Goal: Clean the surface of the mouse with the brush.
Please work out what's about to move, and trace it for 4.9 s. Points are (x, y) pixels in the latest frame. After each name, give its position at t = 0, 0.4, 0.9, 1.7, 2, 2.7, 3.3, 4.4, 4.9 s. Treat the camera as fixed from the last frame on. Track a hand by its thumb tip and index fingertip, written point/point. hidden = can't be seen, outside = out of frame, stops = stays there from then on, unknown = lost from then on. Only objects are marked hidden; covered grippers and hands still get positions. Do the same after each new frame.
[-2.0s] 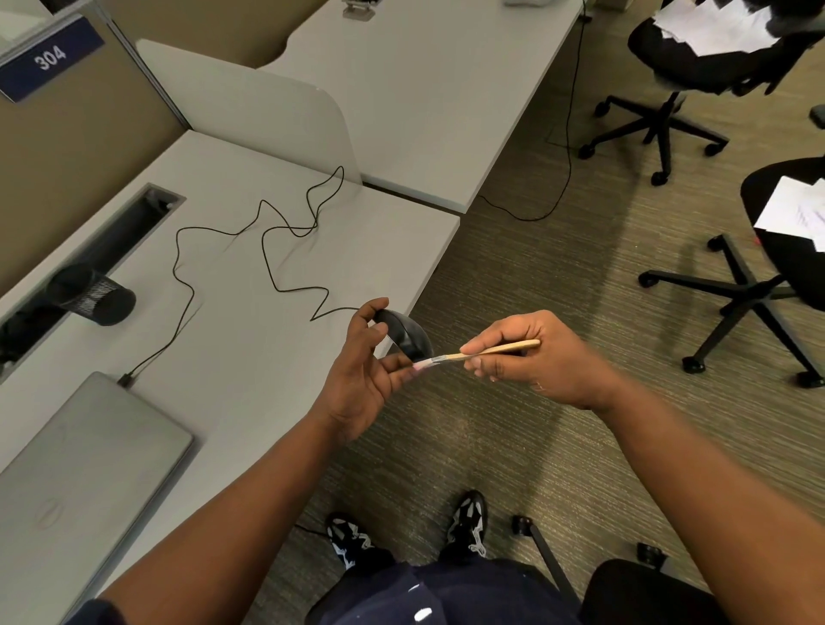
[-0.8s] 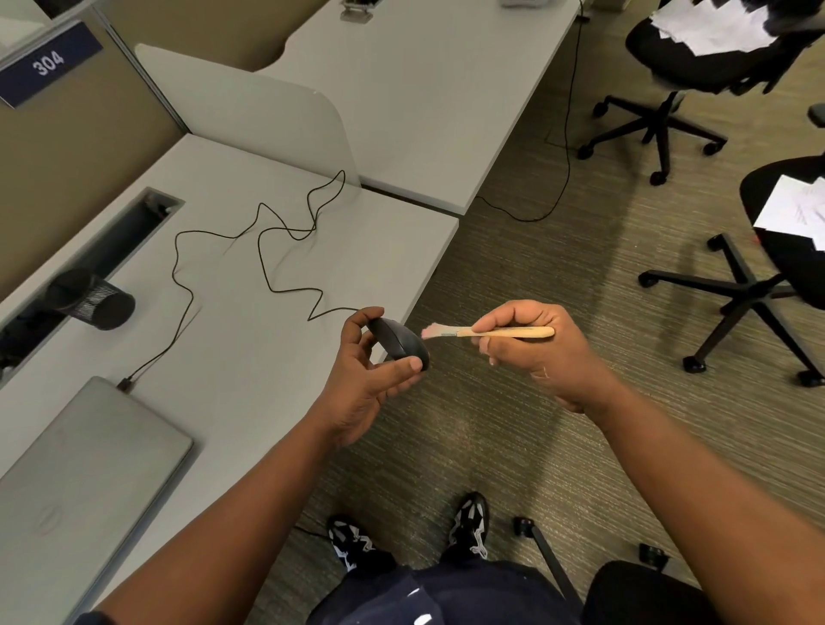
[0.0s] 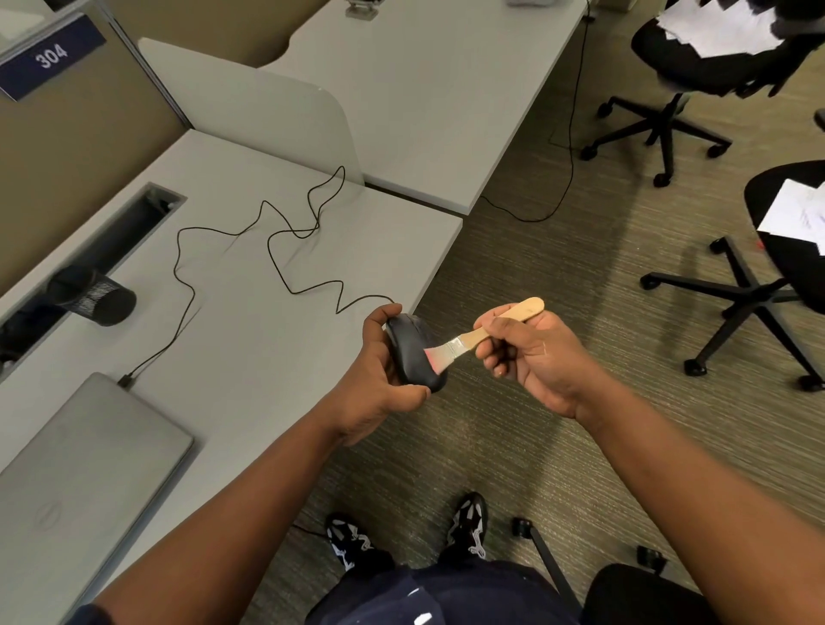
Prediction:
black wired mouse: (415, 352) (426, 359) (425, 354) (436, 367) (437, 369) (436, 377) (432, 388) (435, 382) (437, 383)
small wooden-handled brush: (483, 334) (503, 321) (503, 322) (478, 304) (476, 313) (462, 329) (455, 335) (466, 321) (472, 326)
left hand: (427, 401)/(408, 310) (435, 412)/(415, 316) (429, 412)/(415, 308) (434, 419)/(429, 312) (434, 416)/(433, 315) (435, 425)/(432, 330) (437, 436)/(435, 338) (447, 433)/(436, 333) (445, 433)/(444, 333)
right hand: (487, 323)/(476, 327) (501, 312)/(492, 317) (504, 309)/(492, 315) (479, 295)/(470, 297) (479, 297)/(467, 306) (449, 319)/(446, 330) (441, 337)/(433, 341) (462, 331)/(458, 330) (473, 331)/(466, 330)

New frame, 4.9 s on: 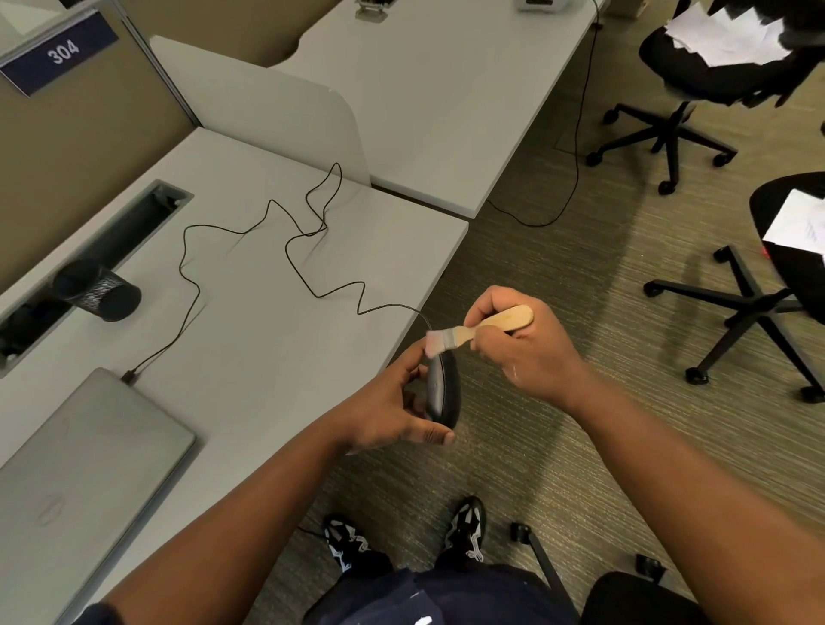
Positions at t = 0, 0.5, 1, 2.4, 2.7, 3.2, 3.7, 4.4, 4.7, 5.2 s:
small wooden-handled brush: (478, 330) (480, 324) (479, 322) (498, 328) (492, 322) (487, 326) (494, 317) (512, 323) stops
left hand: (449, 437)/(450, 337) (441, 440)/(447, 338) (443, 441)/(444, 330) (442, 430)/(430, 325) (439, 436)/(433, 332) (442, 439)/(443, 336) (440, 446)/(442, 341) (445, 444)/(439, 332) (446, 440)/(433, 333) (452, 435)/(439, 335)
right hand: (480, 335)/(473, 334) (478, 317)/(476, 325) (478, 314)/(478, 327) (496, 324)/(489, 329) (493, 316)/(487, 323) (477, 307)/(482, 324) (484, 307)/(490, 319) (509, 304)/(507, 322) (509, 304)/(507, 320) (506, 311)/(503, 322)

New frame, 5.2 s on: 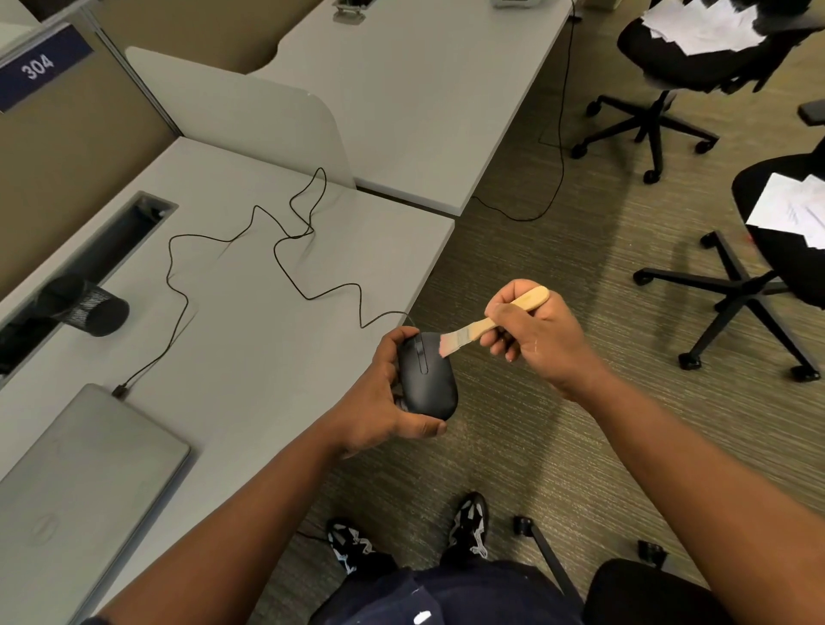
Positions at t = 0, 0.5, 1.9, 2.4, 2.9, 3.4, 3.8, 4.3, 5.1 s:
black wired mouse: (427, 375) (424, 366) (422, 359) (418, 358) (418, 355) (412, 351) (411, 349) stops
small wooden-handled brush: (494, 321) (504, 313) (478, 318) (499, 337) (483, 328) (487, 350) (492, 340) (491, 341) (485, 330)
left hand: (444, 432)/(427, 333) (444, 421)/(417, 324) (443, 413)/(414, 323) (440, 413)/(410, 325) (439, 407)/(410, 321) (436, 400)/(405, 323) (433, 393)/(401, 323) (434, 390)/(398, 323) (434, 383)/(397, 319)
right hand: (491, 306)/(488, 317) (503, 301)/(497, 311) (479, 326)/(468, 320) (499, 338)/(491, 336) (481, 337)/(471, 328) (492, 361)/(475, 358) (495, 348)/(480, 344) (488, 336)/(477, 337) (486, 329)/(472, 327)

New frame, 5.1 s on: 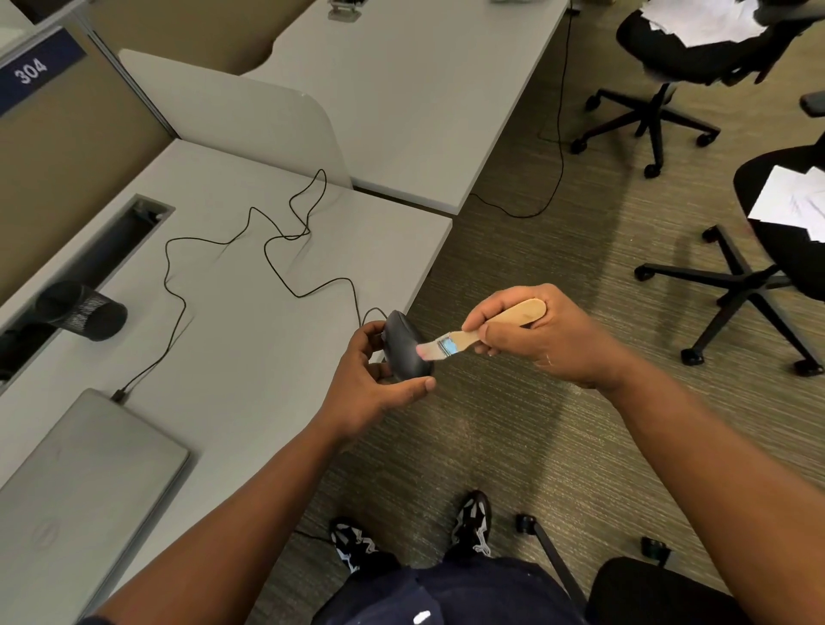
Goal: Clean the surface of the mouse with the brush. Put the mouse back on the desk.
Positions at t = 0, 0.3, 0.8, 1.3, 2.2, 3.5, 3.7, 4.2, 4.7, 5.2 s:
black wired mouse: (406, 347) (405, 348) (400, 345) (401, 344) (422, 369) (386, 355) (362, 341) (304, 315) (297, 290) (298, 278)
small wooden-handled brush: (481, 332) (486, 333) (482, 352) (479, 334) (479, 323) (452, 274) (409, 294) (334, 294) (321, 270) (318, 261)
left hand: (431, 386)/(393, 322) (432, 383)/(392, 324) (420, 383)/(398, 332) (424, 384)/(403, 336) (437, 426)/(415, 326) (401, 404)/(365, 300) (383, 386)/(340, 292) (335, 347)/(292, 290) (309, 320)/(285, 284) (287, 299)/(283, 278)
right hand: (482, 331)/(468, 330) (482, 334)/(470, 331) (486, 359)/(469, 353) (490, 332)/(472, 328) (477, 317)/(472, 323) (444, 273)/(432, 270) (388, 310)/(382, 292) (303, 340)/(319, 291) (306, 312)/(310, 276) (306, 296)/(308, 268)

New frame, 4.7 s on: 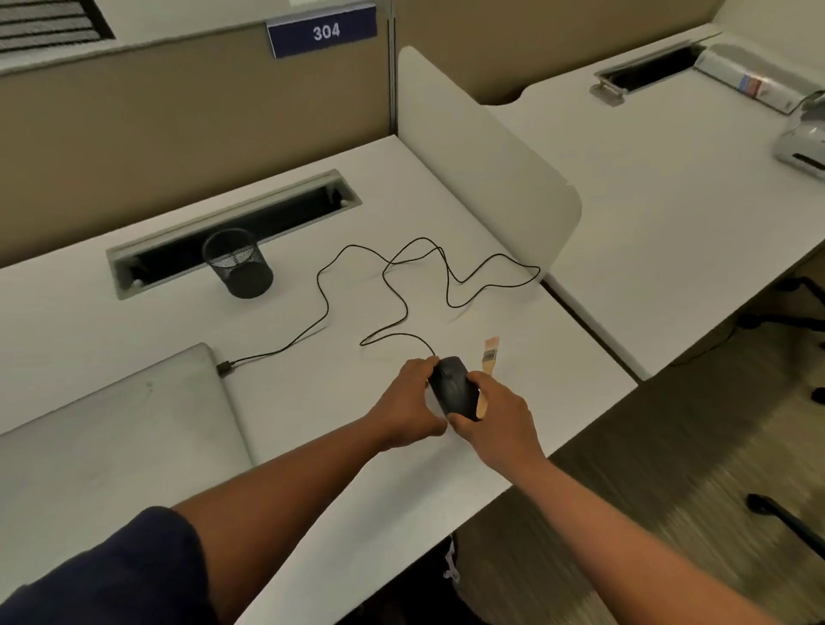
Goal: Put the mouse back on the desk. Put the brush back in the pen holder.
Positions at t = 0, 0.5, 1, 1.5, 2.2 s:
black wired mouse: (454, 388) (454, 364) (455, 366) (450, 367) (429, 364)
small wooden-handled brush: (486, 378) (480, 355) (478, 354) (442, 314) (255, 235)
left hand: (445, 424)/(437, 361) (427, 373)/(431, 344) (427, 386)/(429, 343) (368, 382)/(370, 352) (217, 401)/(199, 357)
right hand: (449, 414)/(468, 373) (450, 386)/(464, 352) (449, 387)/(460, 358) (446, 338)/(434, 307) (264, 237)/(260, 245)

